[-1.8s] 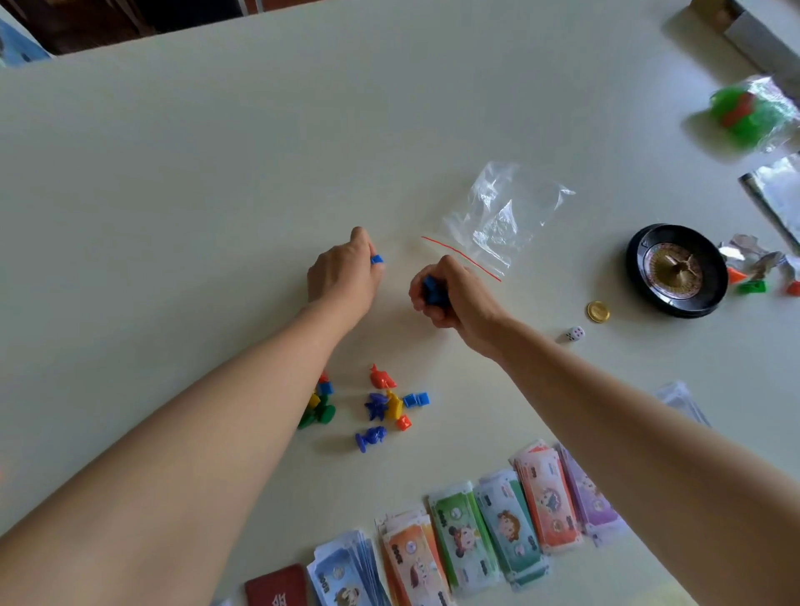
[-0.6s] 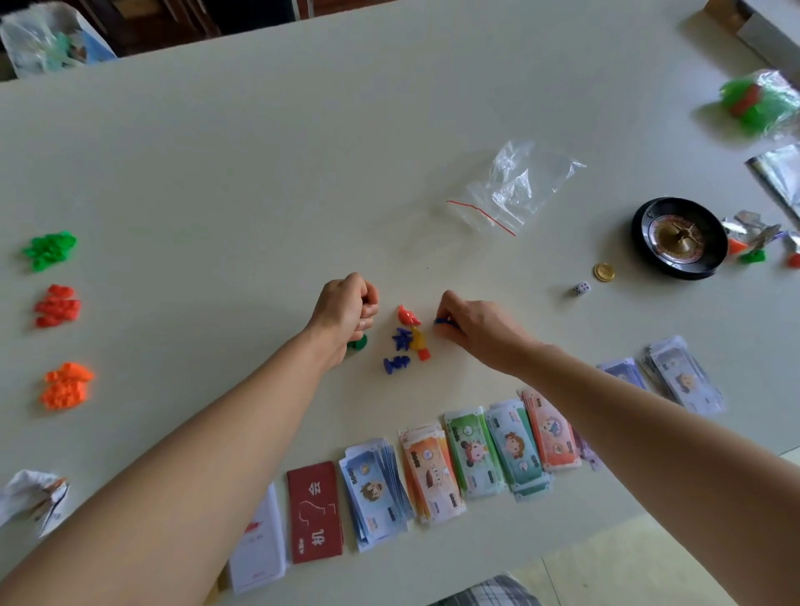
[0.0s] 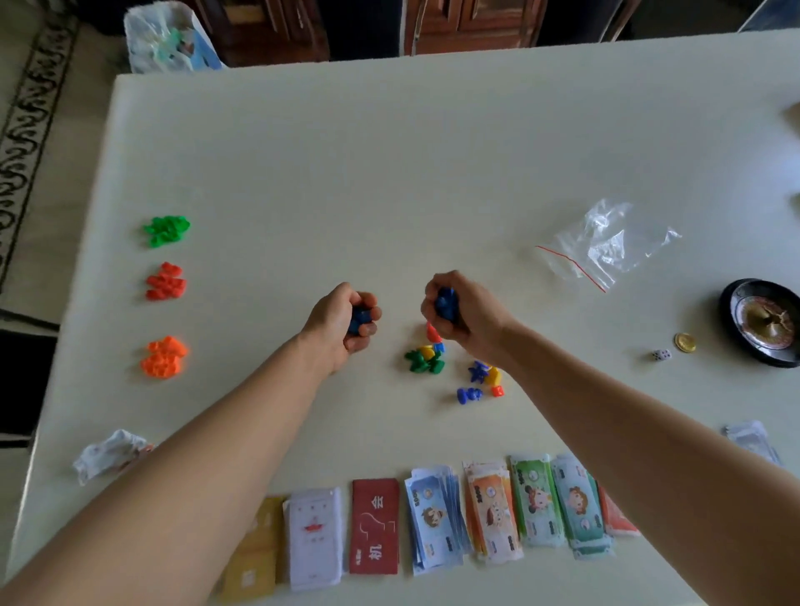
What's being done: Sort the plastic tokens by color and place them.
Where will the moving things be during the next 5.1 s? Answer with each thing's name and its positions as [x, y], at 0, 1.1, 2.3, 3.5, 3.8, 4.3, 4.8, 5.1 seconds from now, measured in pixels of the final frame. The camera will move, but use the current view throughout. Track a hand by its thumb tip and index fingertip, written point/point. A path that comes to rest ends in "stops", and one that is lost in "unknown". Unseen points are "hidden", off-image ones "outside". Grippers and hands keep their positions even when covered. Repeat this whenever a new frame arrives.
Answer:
blue plastic tokens: [446, 304] hidden [168, 195] [186, 181] [187, 184] [174, 188] stops
left hand: [355, 307]/[369, 306] [420, 359]/[407, 346] [171, 195]/[186, 196] [156, 203]/[150, 168] [160, 199]/[160, 172] [159, 200]/[160, 170] [267, 239]/[274, 224] [400, 340]/[397, 307]
right hand: [435, 283]/[433, 300] [431, 335]/[461, 348] [208, 194]/[196, 199] [218, 201]/[221, 157] [212, 192]/[211, 170] [191, 192]/[184, 164] [309, 235]/[298, 225] [451, 293]/[433, 283]

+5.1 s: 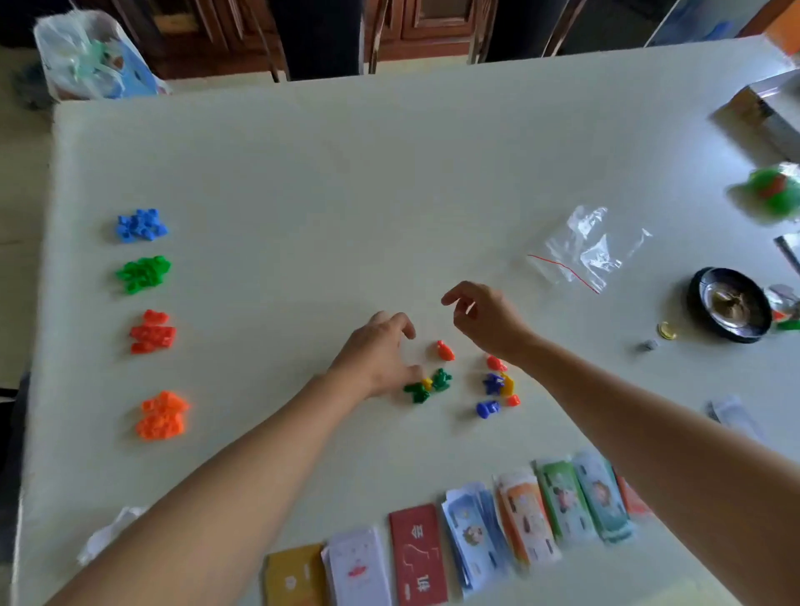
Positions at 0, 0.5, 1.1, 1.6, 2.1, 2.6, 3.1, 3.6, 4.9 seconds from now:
multicolored plastic pawns: [462, 381] [464, 381] [481, 380] [468, 372] [477, 368] [454, 360] [337, 394] [301, 442] [269, 471]
small red plastic token: [512, 401] [512, 401] [512, 401] [512, 401] [529, 381] [511, 365] [375, 395] [331, 399] [206, 397]
left hand: [423, 366]/[413, 333] [453, 403]/[451, 339] [487, 421]/[460, 336] [474, 393]/[466, 343] [477, 392]/[494, 328] [467, 375]/[460, 362] [345, 422]/[338, 403] [308, 473]/[272, 398] [144, 444]/[136, 415]
right hand: [465, 313]/[445, 304] [493, 426]/[492, 342] [511, 394]/[499, 355] [500, 370]/[500, 350] [514, 377]/[511, 374] [500, 359]/[501, 359] [375, 388]/[371, 388] [332, 392]/[332, 392] [221, 400]/[216, 392]

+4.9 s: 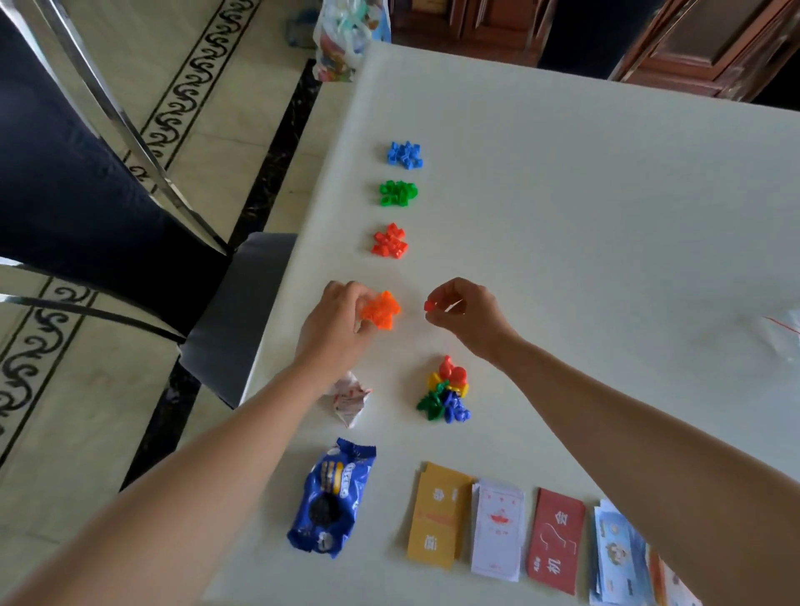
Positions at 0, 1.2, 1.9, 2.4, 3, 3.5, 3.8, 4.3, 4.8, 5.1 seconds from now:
small red plastic token: [430, 306] [404, 252] hidden hidden hidden hidden hidden hidden hidden hidden
clear zip bag with red seal: [782, 332] [782, 332] [782, 332] [782, 332] [795, 365] [663, 370] [567, 403] [390, 471] [419, 513] [419, 513]
left hand: [369, 320]/[371, 296] [372, 258]/[373, 234] [611, 399]/[607, 368] [793, 435]/[798, 404] outside [688, 369]/[676, 364] [567, 418]/[565, 418] [347, 482]/[349, 454] [392, 461]/[388, 427] [603, 487]/[610, 457]
right hand: [431, 315]/[430, 306] [419, 264]/[417, 251] [669, 418]/[660, 383] outside outside [744, 416]/[730, 375] [628, 435]/[609, 401] [427, 470]/[408, 443] [508, 467]/[479, 444] [679, 486]/[668, 450]

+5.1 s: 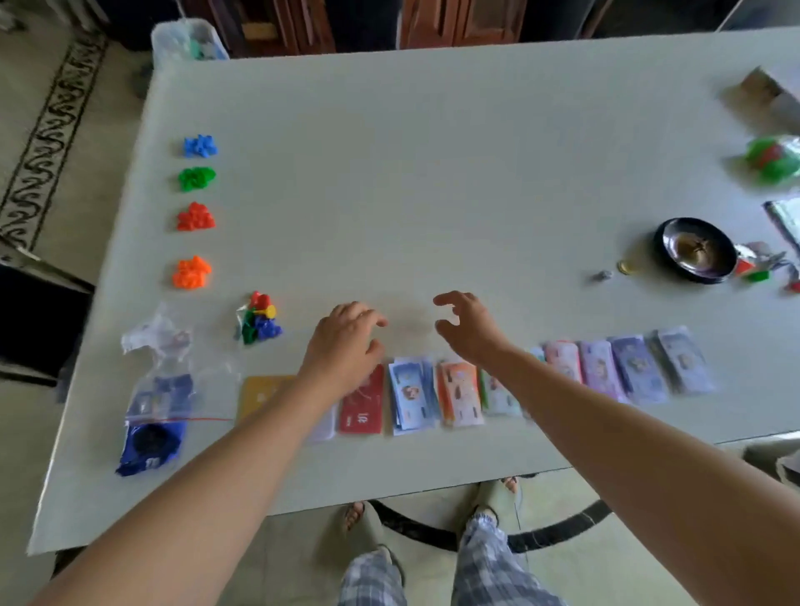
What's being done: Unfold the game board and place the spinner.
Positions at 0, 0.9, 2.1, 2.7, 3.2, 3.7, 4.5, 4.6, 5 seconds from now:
printed instruction sheet: [786, 221] [786, 221] outside outside outside outside stops
left hand: [374, 337]/[382, 317] [646, 248]/[642, 233] outside outside outside outside outside outside outside
right hand: [442, 323]/[436, 302] [714, 261]/[701, 249] outside outside outside outside outside outside outside

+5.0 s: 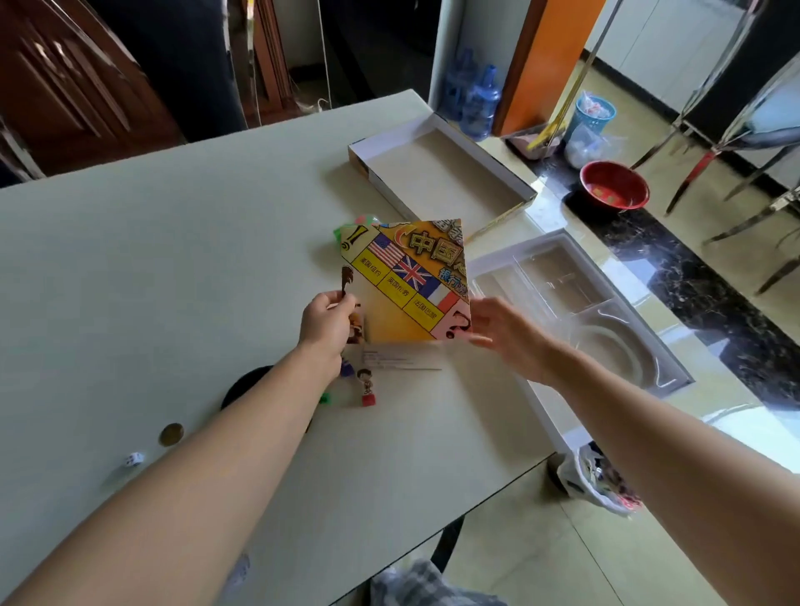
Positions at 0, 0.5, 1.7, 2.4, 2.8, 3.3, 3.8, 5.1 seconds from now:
colorful paper game board: [406, 281] [203, 266] outside outside outside outside outside outside
left hand: [350, 294]/[351, 295] [143, 262]/[143, 254] outside outside outside outside outside outside
right hand: [466, 301]/[442, 315] [266, 230]/[258, 218] outside outside outside outside outside outside

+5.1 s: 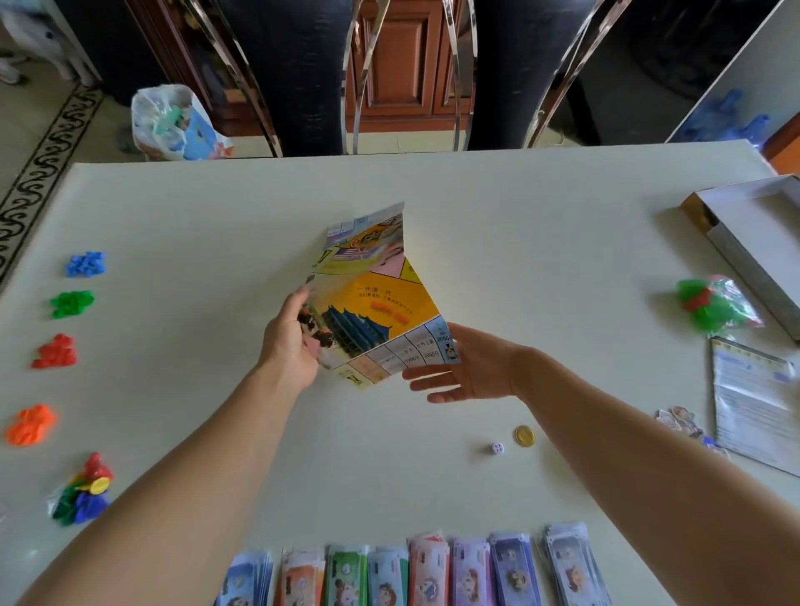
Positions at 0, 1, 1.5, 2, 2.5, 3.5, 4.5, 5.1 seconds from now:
colorful paper game board: [372, 300] [363, 286] [367, 274] [395, 259] [391, 288] [372, 307] [372, 323] [372, 323]
left hand: [315, 288]/[326, 295] [291, 302]/[311, 305] [363, 320]/[399, 317] [272, 316]/[279, 311] [250, 361]/[254, 354] [380, 387]/[359, 335] [507, 471]/[510, 453] [535, 583]/[529, 545]
right hand: [431, 330]/[408, 359] [453, 321]/[459, 320] [443, 305]/[441, 301] [500, 260]/[502, 244] [481, 358]/[478, 396] [423, 385]/[431, 329] [578, 436]/[566, 442] [588, 584]/[567, 538]

